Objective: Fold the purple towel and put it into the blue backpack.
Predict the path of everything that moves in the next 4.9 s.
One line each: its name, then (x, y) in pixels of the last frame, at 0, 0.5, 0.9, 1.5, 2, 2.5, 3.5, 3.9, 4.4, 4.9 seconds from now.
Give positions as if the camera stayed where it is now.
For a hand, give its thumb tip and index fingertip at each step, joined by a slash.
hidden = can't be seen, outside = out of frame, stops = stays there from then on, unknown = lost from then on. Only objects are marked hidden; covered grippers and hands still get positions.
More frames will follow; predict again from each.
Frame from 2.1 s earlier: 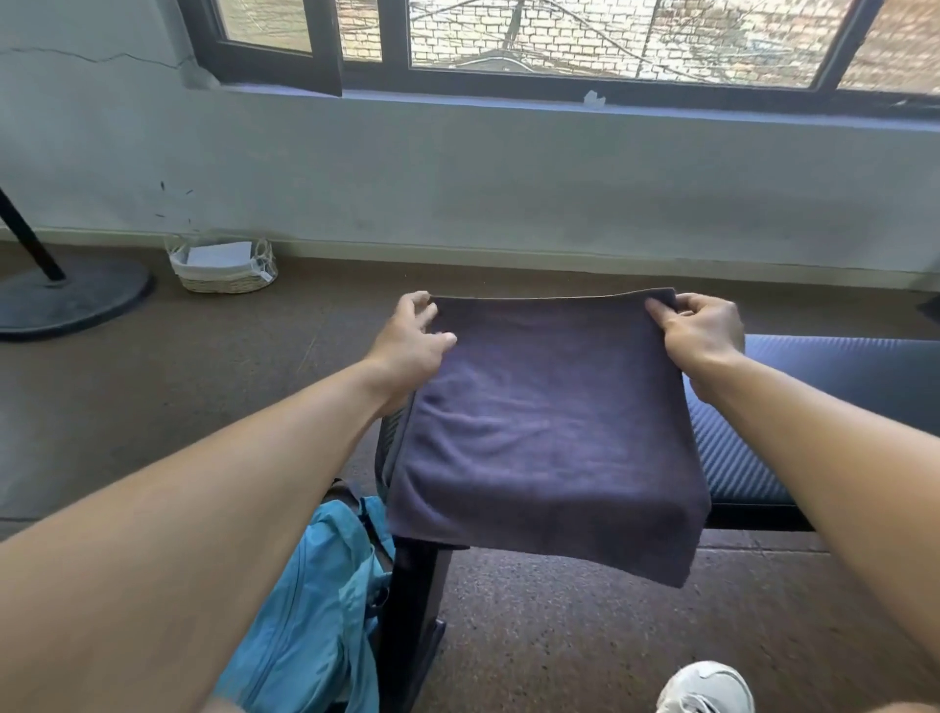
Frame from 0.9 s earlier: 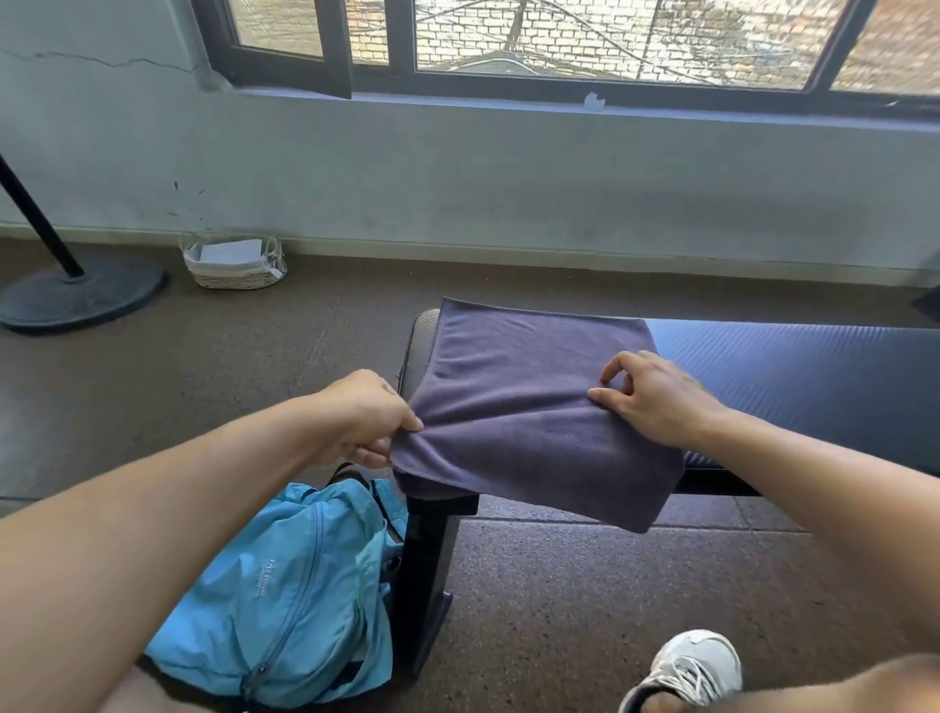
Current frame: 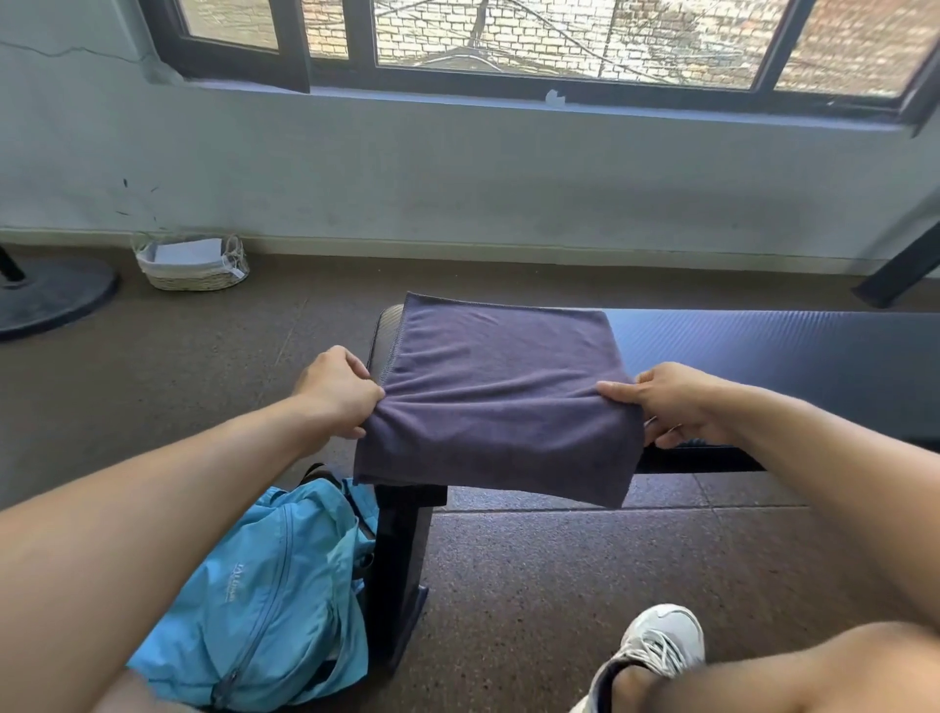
purple towel: (502, 394) (517, 398) (526, 400) (542, 395) (527, 394) (469, 387) (480, 413) (486, 415) (484, 406) (459, 440)
left hand: (380, 388)/(366, 379) (387, 398)/(384, 390) (482, 385)/(473, 347) (531, 396)/(478, 332) (502, 327)/(498, 327) (437, 352)/(431, 325) (438, 366)/(416, 314) (451, 361)/(446, 360) (462, 360)/(451, 326) (455, 381)/(469, 337)
right hand: (594, 388)/(617, 413) (612, 402)/(625, 413) (614, 372)/(643, 403) (600, 334)/(624, 351) (520, 315)/(515, 303) (457, 450)/(493, 425) (501, 333)/(518, 353) (499, 362)/(491, 337) (512, 352)/(488, 322) (459, 351)/(457, 333)

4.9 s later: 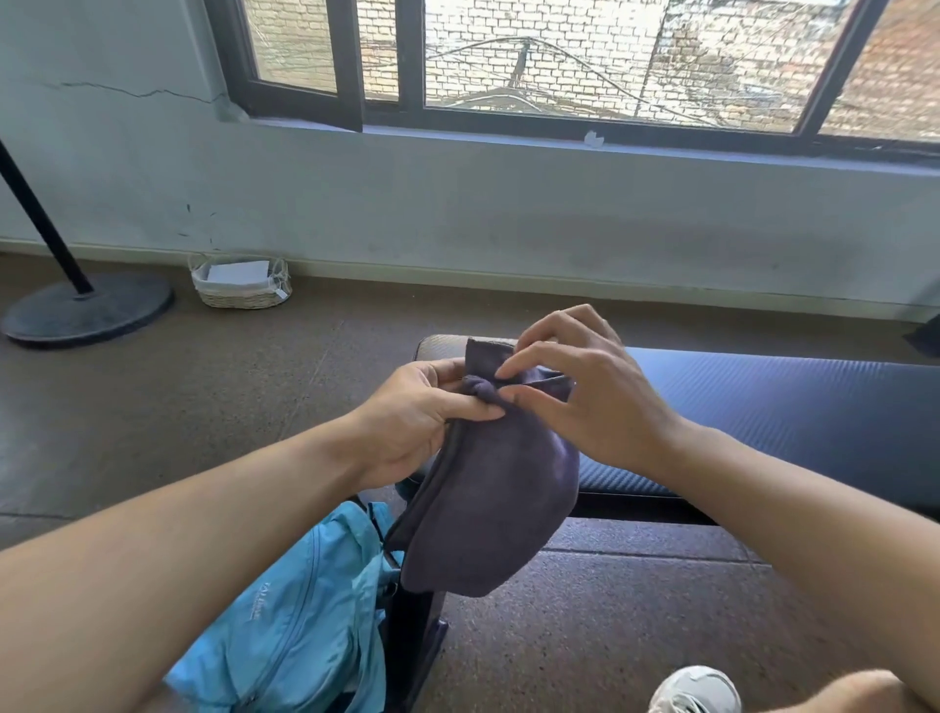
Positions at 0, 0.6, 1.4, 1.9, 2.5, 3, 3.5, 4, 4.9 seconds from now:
purple towel: (496, 478) (475, 488) (495, 490) (504, 476) (578, 461) (561, 451) (575, 463) (581, 463) (585, 469)
left hand: (495, 418)/(510, 376) (477, 379)/(495, 378) (515, 383)/(515, 382) (487, 366)/(484, 380) (520, 517)/(539, 482) (444, 384)/(436, 385) (476, 411)/(464, 398) (496, 402)/(473, 395) (491, 425)/(457, 407)
right hand: (501, 390)/(499, 371) (487, 431)/(487, 405) (496, 391)/(521, 378) (535, 401)/(559, 354) (552, 312)/(561, 325) (660, 395)/(672, 408) (654, 404)/(658, 388) (667, 396)/(689, 402) (659, 424)/(689, 431)

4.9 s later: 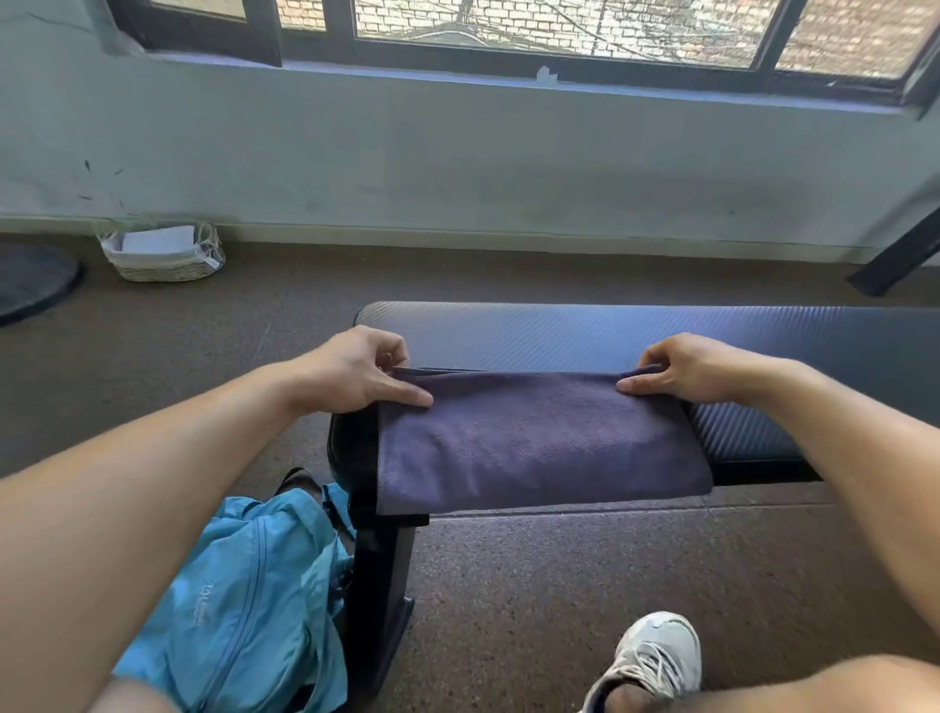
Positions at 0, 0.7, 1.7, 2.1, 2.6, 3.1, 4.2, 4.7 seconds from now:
purple towel: (540, 441) (519, 319) (536, 439) (534, 434) (534, 447) (508, 296) (501, 386) (506, 391)
left hand: (435, 402)/(396, 385) (399, 320)/(377, 313) (425, 400)/(388, 389) (413, 382)/(379, 375) (400, 420)/(387, 402) (364, 274)/(359, 264) (471, 353)/(452, 311) (488, 417)/(433, 333)
right hand: (617, 387)/(647, 392) (658, 307)/(656, 285) (633, 367)/(653, 362) (625, 367)/(637, 361) (627, 382)/(639, 370) (649, 291)/(661, 267) (485, 350)/(480, 314) (583, 358)/(603, 327)

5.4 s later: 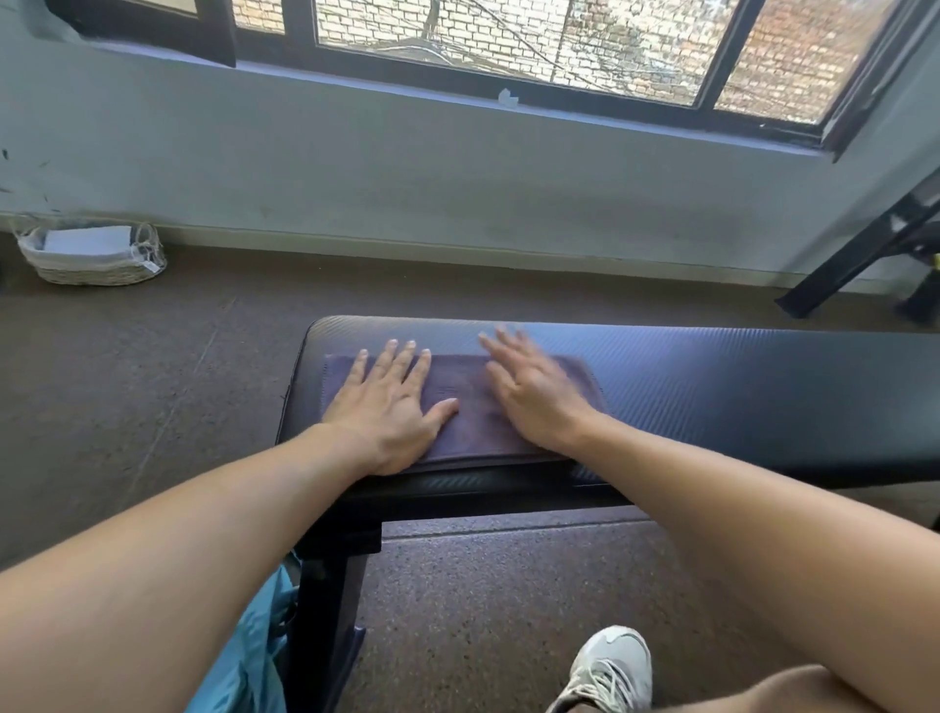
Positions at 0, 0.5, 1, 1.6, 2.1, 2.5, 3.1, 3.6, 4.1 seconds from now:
purple towel: (467, 412) (467, 412) (467, 412) (467, 412) (467, 412) (467, 412) (481, 407) (487, 413) (444, 423)
left hand: (456, 396)/(425, 345) (494, 387)/(488, 339) (457, 416)/(422, 355) (399, 398)/(368, 347) (411, 394)/(380, 347) (485, 418)/(476, 367) (513, 448)/(478, 369) (432, 341)/(435, 340) (356, 375)/(362, 371)
right hand: (488, 359)/(483, 324) (481, 390)/(491, 348) (492, 386)/(506, 346) (416, 395)/(424, 350) (506, 378)/(520, 343) (503, 383)/(516, 350) (551, 382)/(567, 387) (496, 329)/(514, 319) (402, 378)/(400, 373)

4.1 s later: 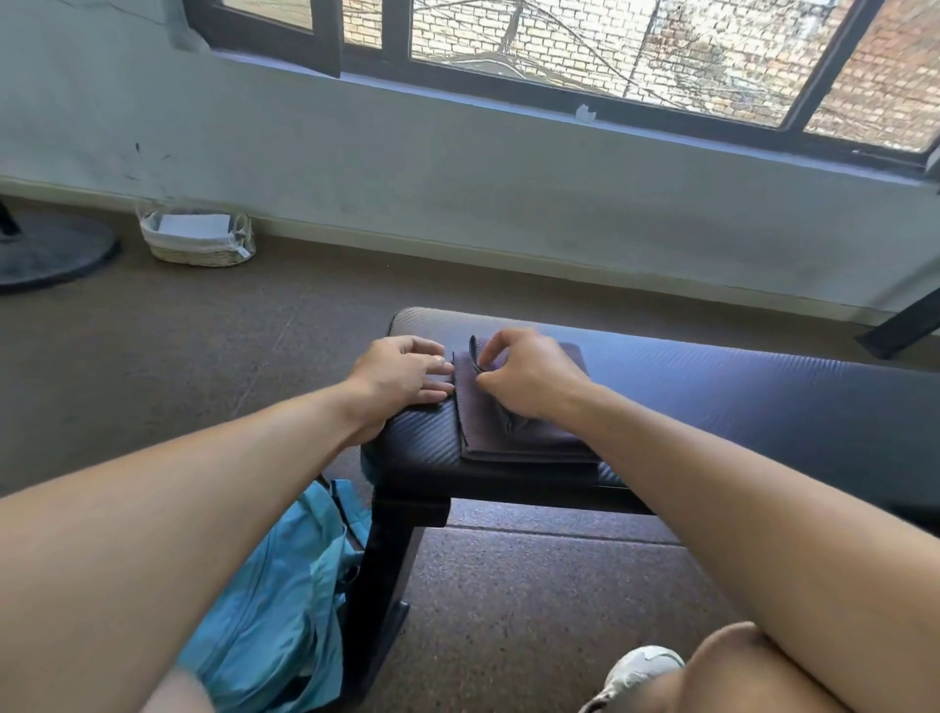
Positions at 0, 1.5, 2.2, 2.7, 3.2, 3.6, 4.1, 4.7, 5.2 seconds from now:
purple towel: (521, 412) (527, 408) (527, 408) (527, 408) (527, 408) (534, 399) (507, 402) (486, 398) (483, 397)
left hand: (438, 362)/(443, 358) (482, 436)/(479, 353) (513, 384)/(496, 341) (513, 391)/(494, 343) (505, 398)/(490, 349) (499, 399)/(514, 355) (483, 386)/(518, 370) (475, 337)/(459, 355) (461, 354)/(453, 353)
right hand: (482, 368)/(480, 364) (487, 396)/(492, 351) (525, 375)/(521, 340) (523, 375)/(519, 341) (564, 368)/(579, 363) (545, 388)/(564, 386) (493, 382)/(511, 351) (486, 391)/(459, 365) (455, 418)/(496, 341)

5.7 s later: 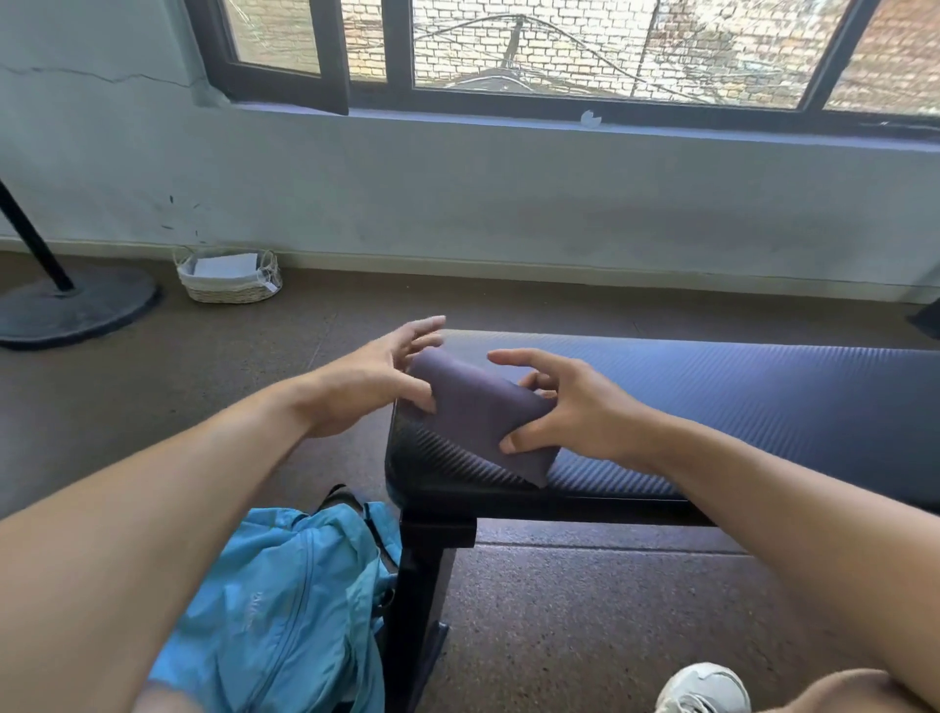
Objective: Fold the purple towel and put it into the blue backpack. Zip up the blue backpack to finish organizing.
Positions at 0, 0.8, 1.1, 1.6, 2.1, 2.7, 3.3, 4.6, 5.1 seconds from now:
purple towel: (482, 415) (450, 408) (449, 458) (413, 424) (307, 515) (285, 560) (318, 543) (312, 605) hidden
blue backpack: (279, 617) (279, 617) (279, 617) (279, 617) (279, 617) (253, 627) (249, 630) (248, 625) (248, 614)
left hand: (435, 410)/(453, 333) (467, 444)/(459, 417) (437, 363)/(436, 381) (382, 346)/(388, 371) (216, 472)/(220, 481) (328, 676)/(324, 634) (244, 609)/(253, 598) (271, 576)/(269, 599) (314, 602)/(309, 599)
right hand: (504, 446)/(486, 358) (480, 343)/(478, 351) (439, 364)/(417, 366) (418, 389)/(398, 386) (299, 479)/(314, 476) (306, 544)/(306, 519) (335, 534)/(347, 496) (358, 572)/(367, 530) (355, 546)/(365, 508)

